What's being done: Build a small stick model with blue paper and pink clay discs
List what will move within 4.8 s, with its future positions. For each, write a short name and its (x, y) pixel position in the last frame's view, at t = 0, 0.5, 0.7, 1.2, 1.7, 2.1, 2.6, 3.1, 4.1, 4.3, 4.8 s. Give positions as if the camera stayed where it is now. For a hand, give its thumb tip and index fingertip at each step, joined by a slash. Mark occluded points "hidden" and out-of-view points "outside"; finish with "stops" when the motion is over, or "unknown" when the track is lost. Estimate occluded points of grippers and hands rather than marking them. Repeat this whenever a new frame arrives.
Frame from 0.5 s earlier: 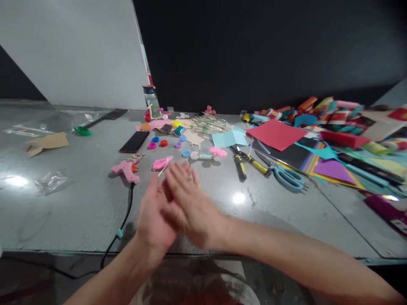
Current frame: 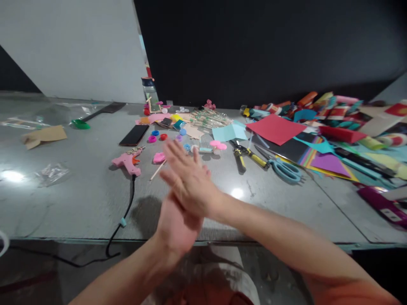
small pink clay ball: hidden hidden (180, 197) (194, 184) (195, 186) (204, 184) (201, 186) (202, 191) (200, 187) (201, 189) (201, 191)
left hand: (174, 169)/(184, 155) (173, 172)/(176, 156) (171, 167)/(184, 155) (185, 165)/(195, 152) (182, 168)/(199, 159) (200, 175)/(209, 171) (204, 189)/(201, 176) (204, 193)/(206, 191) (203, 188)/(205, 185) (205, 189)/(209, 189) (205, 194)/(211, 193)
right hand: (157, 186)/(159, 158) (154, 199)/(154, 166) (164, 190)/(168, 158) (183, 172)/(185, 150) (201, 173)/(189, 154) (206, 189)/(194, 173) (206, 189)/(200, 185) (203, 191)/(204, 194) (209, 191)/(199, 186) (208, 193)/(200, 188) (205, 192)/(201, 191)

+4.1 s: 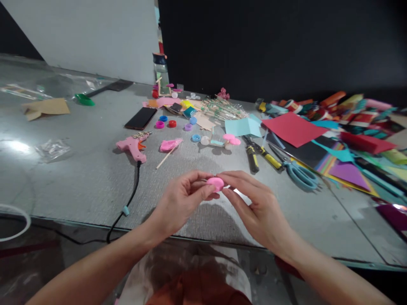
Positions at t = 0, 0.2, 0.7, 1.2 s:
left hand: (220, 185)/(220, 181) (222, 187)/(225, 187) (221, 192)/(227, 191) (219, 192)/(222, 183)
right hand: (225, 189)/(214, 182) (224, 191)/(215, 184) (220, 190)/(217, 188) (221, 191)/(217, 192)

